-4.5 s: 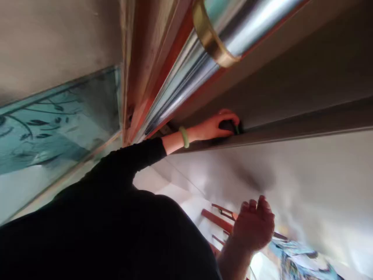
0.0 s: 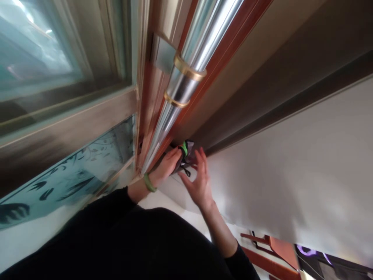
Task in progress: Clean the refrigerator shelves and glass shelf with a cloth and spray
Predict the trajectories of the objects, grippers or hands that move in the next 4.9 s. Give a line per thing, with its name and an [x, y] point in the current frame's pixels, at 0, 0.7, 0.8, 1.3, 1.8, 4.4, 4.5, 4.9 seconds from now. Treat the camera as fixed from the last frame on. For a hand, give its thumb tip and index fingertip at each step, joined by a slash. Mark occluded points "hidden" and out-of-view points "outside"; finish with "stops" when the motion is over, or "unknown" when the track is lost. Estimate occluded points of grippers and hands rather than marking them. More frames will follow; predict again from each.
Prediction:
green and dark gray cleaning cloth: [181, 163] [188, 166] [188, 166] [182, 156] [195, 167] [227, 225] [226, 213] [235, 199]
right hand: [180, 171]/[194, 150] [206, 160]/[204, 166] [204, 161]/[203, 167] [200, 169]/[196, 164] [198, 167]/[194, 165] unknown

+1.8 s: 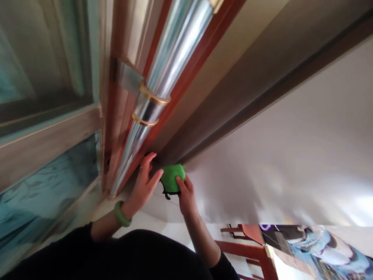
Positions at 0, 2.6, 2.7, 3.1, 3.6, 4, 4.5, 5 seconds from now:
green and dark gray cleaning cloth: [173, 178] [229, 251] [224, 233] [226, 207] [239, 248] [231, 237] [235, 199] [229, 187]
refrigerator door: [280, 163] outside outside outside [287, 234] stops
left hand: [164, 171]/[160, 159] [214, 218]/[214, 213] [211, 207]/[211, 204] [213, 191]/[216, 193] unknown

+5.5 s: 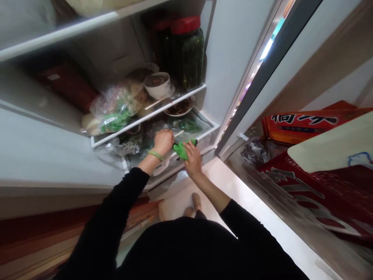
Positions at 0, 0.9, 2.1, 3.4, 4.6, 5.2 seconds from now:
green and dark gray cleaning cloth: [183, 149] [173, 142] [172, 138] stops
floral plate of leftovers: [179, 107] [179, 107] [173, 110] [126, 96] [114, 87] [114, 87]
flat wooden stick: [177, 135] [148, 136] [147, 139] [137, 144] hidden [157, 142]
left hand: [171, 138]/[172, 138] [143, 145]/[149, 139] [153, 148]/[149, 138] [105, 119]/[104, 106] unknown
right hand: [187, 158]/[181, 145] [174, 147]/[166, 139] [176, 107]/[175, 109] [184, 146]/[173, 148] [171, 141]/[169, 133] [160, 141]/[158, 134]

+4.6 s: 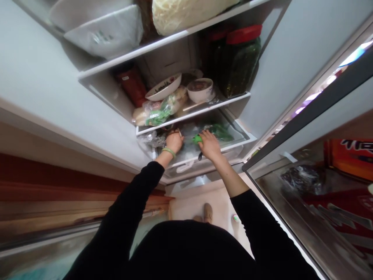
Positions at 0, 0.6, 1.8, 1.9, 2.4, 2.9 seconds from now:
flat wooden stick: hidden [189, 140] [190, 138] [190, 139] [200, 140] [208, 145]
flat wooden stick: hidden hidden [223, 125] [224, 125] [203, 142] [211, 143]
right hand: [200, 142]/[199, 134] [190, 140]/[190, 133] [229, 126]/[230, 124] [227, 127]/[227, 125] [200, 140]/[203, 142] [206, 146]/[212, 147]

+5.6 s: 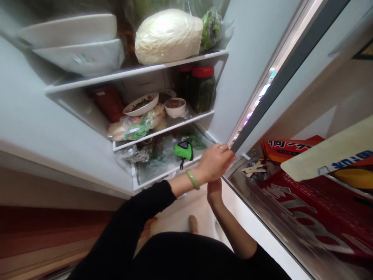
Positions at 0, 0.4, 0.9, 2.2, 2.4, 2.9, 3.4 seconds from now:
clear plastic bag of greens: [135, 154] [135, 154] [144, 150] [144, 167] [144, 160] [154, 158] [155, 156]
left hand: [234, 158]/[232, 157] [160, 161]/[162, 154] [148, 155]/[137, 148] [150, 187]/[128, 178] [155, 174]/[130, 158] [151, 169]/[150, 168] [149, 170]/[149, 169]

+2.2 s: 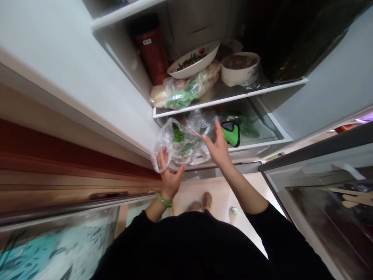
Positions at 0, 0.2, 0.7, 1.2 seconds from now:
clear plastic bag of greens: [181, 142] [181, 134] [191, 133] [193, 131]
left hand: [182, 163]/[163, 148] [189, 150]/[167, 127] [184, 144]/[184, 142] [183, 144]/[183, 143]
right hand: [200, 135]/[211, 119] [186, 133]/[186, 127] [212, 132]/[209, 136] [222, 154]/[227, 153]

